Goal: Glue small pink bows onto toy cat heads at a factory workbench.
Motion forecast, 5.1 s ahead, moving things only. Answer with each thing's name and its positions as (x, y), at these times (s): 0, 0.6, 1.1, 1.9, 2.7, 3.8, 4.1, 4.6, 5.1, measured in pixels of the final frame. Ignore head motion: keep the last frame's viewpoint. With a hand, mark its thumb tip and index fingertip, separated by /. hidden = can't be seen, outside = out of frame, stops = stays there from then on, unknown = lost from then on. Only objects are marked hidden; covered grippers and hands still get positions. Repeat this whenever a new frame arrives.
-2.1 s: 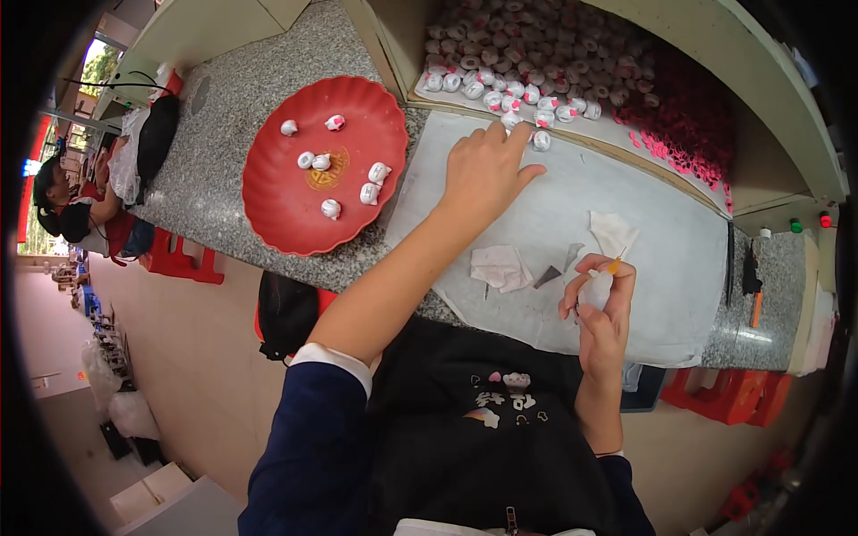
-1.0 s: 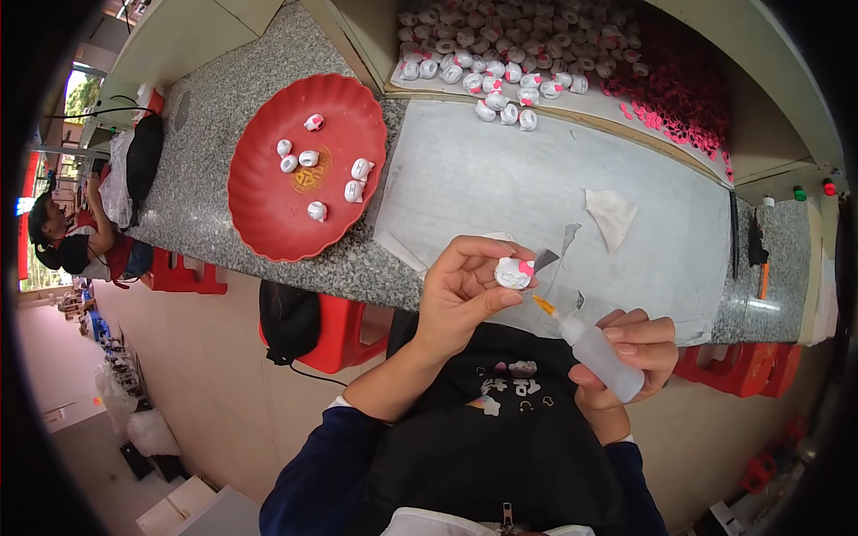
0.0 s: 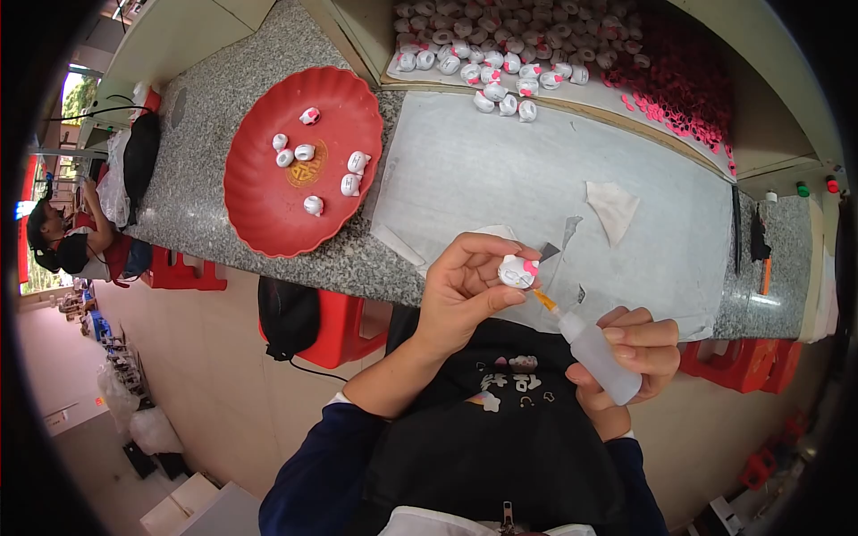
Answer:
clear glue bottle with orange nozzle: (598, 355) (603, 347) (597, 352) (650, 102) (595, 275) (574, 279) (577, 289) (603, 260) (632, 274)
white toy cat head: (517, 272) (518, 270) (523, 274) (489, 235) (523, 263) (525, 271) (519, 292) (380, 226) (283, 182)
white toy cat head: (527, 111) (527, 111) (527, 111) (527, 111) (527, 111) (527, 111) (527, 111) (527, 111) (533, 160)
left hand: (521, 298)/(510, 248) (523, 295)/(514, 250) (527, 298)/(521, 260) (495, 256)/(476, 217) (519, 278)/(517, 249) (512, 286)/(520, 256) (515, 303)/(521, 272) (459, 153)/(447, 120) (533, 184)/(532, 152)
right hand: (561, 376)/(625, 353) (565, 370)/(627, 345) (560, 370)/(620, 348) (645, 104)/(649, 93) (546, 282)/(555, 275) (530, 283)/(534, 253) (530, 299)/(537, 270) (570, 267)/(582, 211) (624, 288)/(633, 251)

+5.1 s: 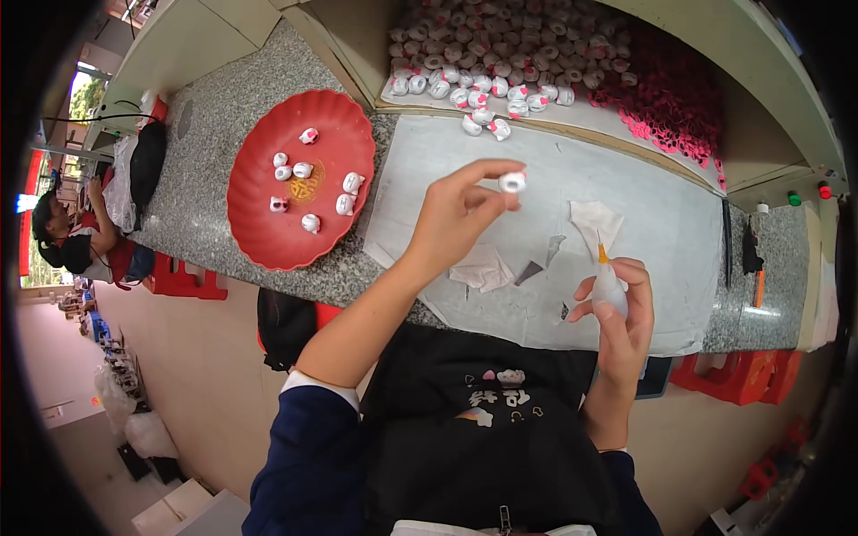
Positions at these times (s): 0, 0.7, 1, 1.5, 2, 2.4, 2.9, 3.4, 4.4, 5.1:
clear glue bottle with orange nozzle: (609, 291) (595, 361) (587, 360) (586, 365) (588, 358) (583, 358) (586, 355) (657, 155) (608, 296) (582, 294)
white toy cat head: (512, 182) (507, 279) (509, 281) (509, 285) (509, 285) (509, 285) (512, 285) (454, 242) (509, 271) (521, 289)
small pink bow piece: hidden hidden hidden hidden hidden hidden hidden (633, 181) (565, 288) (521, 300)
left hand: (513, 206)/(512, 175) (506, 299)/(506, 257) (509, 302)/(509, 259) (509, 309)/(507, 263) unknown
right hand: (601, 304)/(611, 268) (556, 379)/(616, 350) (543, 379)/(604, 354) (544, 382)/(605, 359) (544, 376)/(606, 352) (543, 378)/(603, 351) (545, 369)/(604, 347) (636, 155)/(644, 149) (569, 288)/(581, 281) (538, 299)/(551, 293)

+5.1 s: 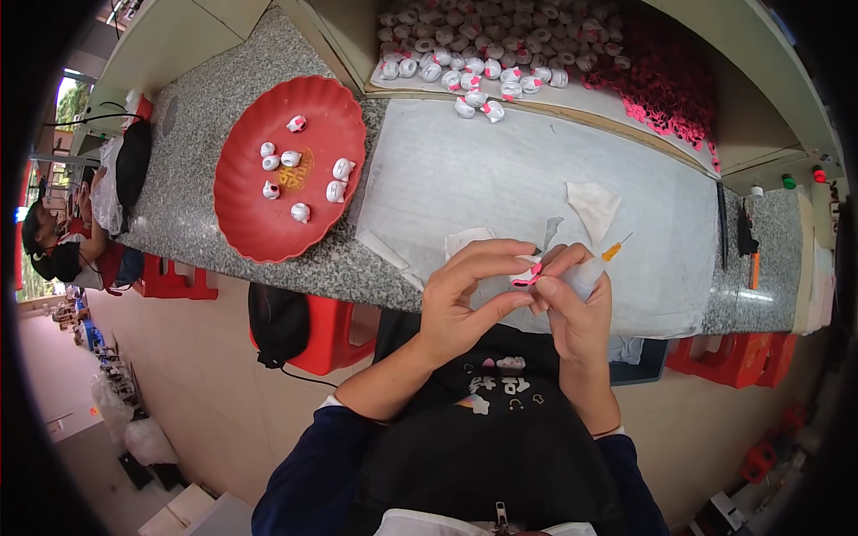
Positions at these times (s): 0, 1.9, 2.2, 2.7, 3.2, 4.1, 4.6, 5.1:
clear glue bottle with orange nozzle: (586, 275) (565, 285) (571, 285) (540, 275) (607, 264) (636, 303) (591, 361) (590, 355)
white toy cat head: (526, 269) (523, 282) (528, 281) (499, 264) (281, 122) stops
white toy cat head: (476, 98) (476, 98) (476, 98) (476, 98) (476, 98) (498, 259) (501, 270) (498, 271)
left hand: (518, 291)/(522, 262) (508, 300)/(517, 269) (517, 293)/(525, 265) (485, 277)/(493, 247) (416, 136)/(416, 108) (494, 277)/(491, 241) (498, 294)/(494, 244) (498, 292)/(492, 246)
right hand: (542, 281)/(555, 274) (525, 297)/(528, 265) (529, 293)/(535, 270) (498, 277)/(501, 247) (577, 258)/(587, 220) (629, 316)/(650, 282) (545, 384)/(605, 350) (548, 376)/(609, 347)

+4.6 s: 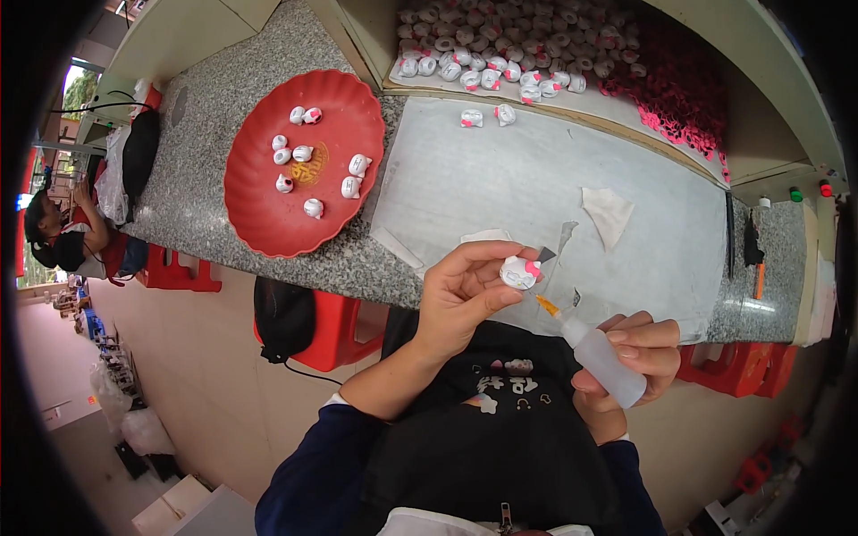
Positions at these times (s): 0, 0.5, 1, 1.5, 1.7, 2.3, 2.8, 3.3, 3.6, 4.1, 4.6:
clear glue bottle with orange nozzle: (606, 364) (605, 359) (651, 343) (623, 219) (607, 299) (656, 268) (634, 327) (603, 344) (604, 347) (605, 344) (597, 347)
white toy cat head: (520, 272) (517, 273) (520, 269) (524, 255) (527, 258) (502, 252) (509, 263) (512, 265) (511, 263) (517, 267) (521, 271)
white wiping tissue: (607, 213) (607, 213) (607, 213) (598, 212) (563, 262) (606, 236) stops
left hand: (516, 296)/(513, 246) (516, 294)/(511, 248) (516, 294)/(517, 246) (519, 276)/(516, 237) (523, 278)/(520, 237) (502, 273)/(492, 226) (512, 283)/(503, 235) (513, 287)/(504, 239) (512, 288)/(503, 238) (517, 290)/(512, 241) (522, 296)/(521, 255)
right hand: (561, 387)/(620, 354) (564, 379)/(623, 352) (636, 367)/(675, 334) (613, 220)/(616, 207) (572, 278)/(575, 257) (637, 267)/(658, 243) (612, 346)/(651, 311) (556, 358)/(618, 336) (559, 369)/(618, 336) (561, 364)/(622, 335) (561, 362)/(620, 336)

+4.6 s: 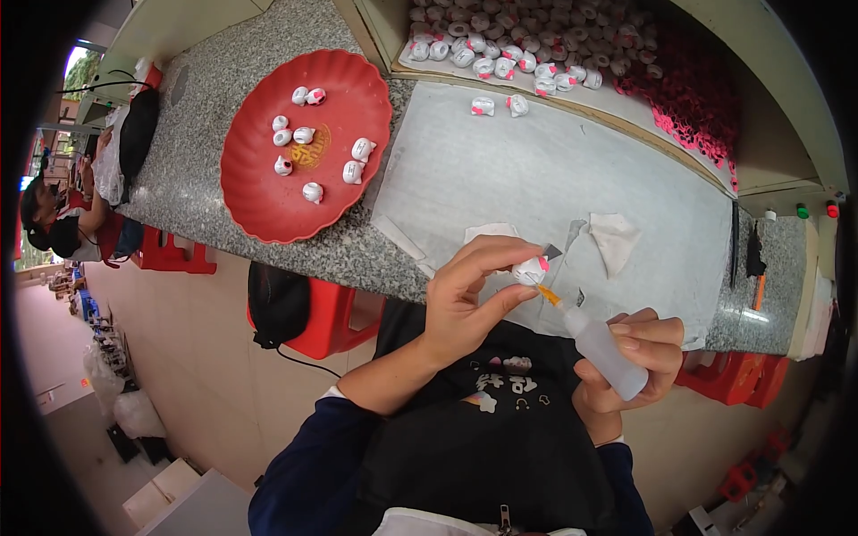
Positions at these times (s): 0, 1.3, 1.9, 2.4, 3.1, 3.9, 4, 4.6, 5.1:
clear glue bottle with orange nozzle: (606, 354) (629, 87) (639, 70) (608, 284) (588, 285) (584, 291) (584, 291) (578, 280) (605, 279)
white toy cat head: (531, 269) (479, 222) (472, 218) (517, 247) (525, 264) (540, 275) (540, 276) (500, 239) (335, 91)
small pink bow piece: hidden hidden hidden (550, 277) (523, 274) (536, 285) (536, 285) hidden hidden
left hand: (529, 295)/(531, 253) (485, 242)/(473, 197) (479, 238)/(467, 194) (516, 270)/(515, 226) (525, 284)/(528, 243) (525, 294)/(537, 257) (524, 293)/(538, 256) (489, 254)/(492, 224) (479, 112)/(478, 86)
right hand: (568, 367)/(629, 344) (618, 92)/(616, 73) (623, 73)/(627, 55) (559, 280)/(572, 270) (544, 284)/(563, 271) (542, 292)/(547, 256) (541, 291)/(544, 254) (542, 285)/(543, 240) (581, 293)/(600, 236)

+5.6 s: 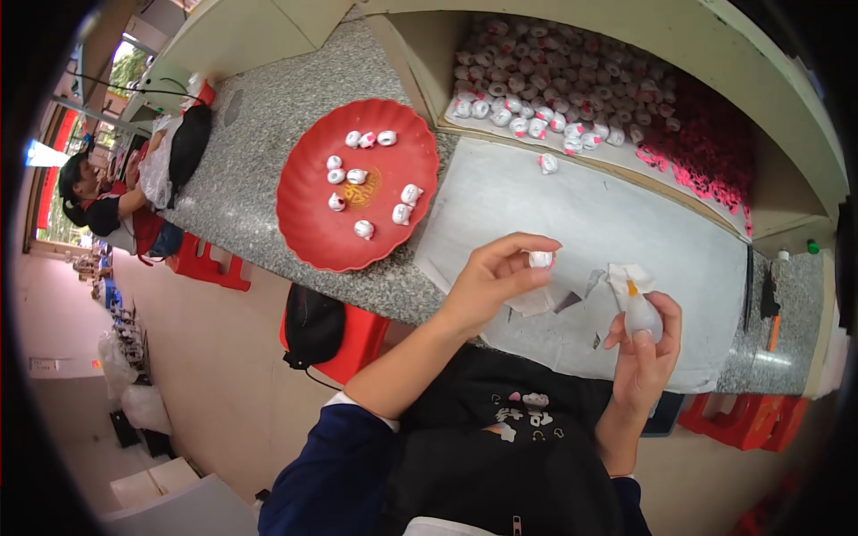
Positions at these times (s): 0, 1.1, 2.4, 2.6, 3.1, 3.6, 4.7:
clear glue bottle with orange nozzle: (642, 319) (609, 391) (614, 392) (608, 390) (672, 270) (676, 169) (610, 328)
white toy cat head: (540, 259) (552, 304) (554, 308) (555, 310) (536, 287) (543, 284) (554, 309)
left hand: (548, 275)/(553, 247) (547, 328)/(547, 281) (550, 332)/(555, 300) (548, 333)/(556, 302) (527, 302)/(532, 264) (543, 304)/(539, 265) (552, 335)/(555, 302)
right hand: (638, 334)/(649, 304) (573, 408)/(632, 390) (589, 406)/(640, 391) (579, 407)/(632, 387) (657, 275)/(673, 247) (670, 167)/(673, 157) (565, 328)/(583, 315)

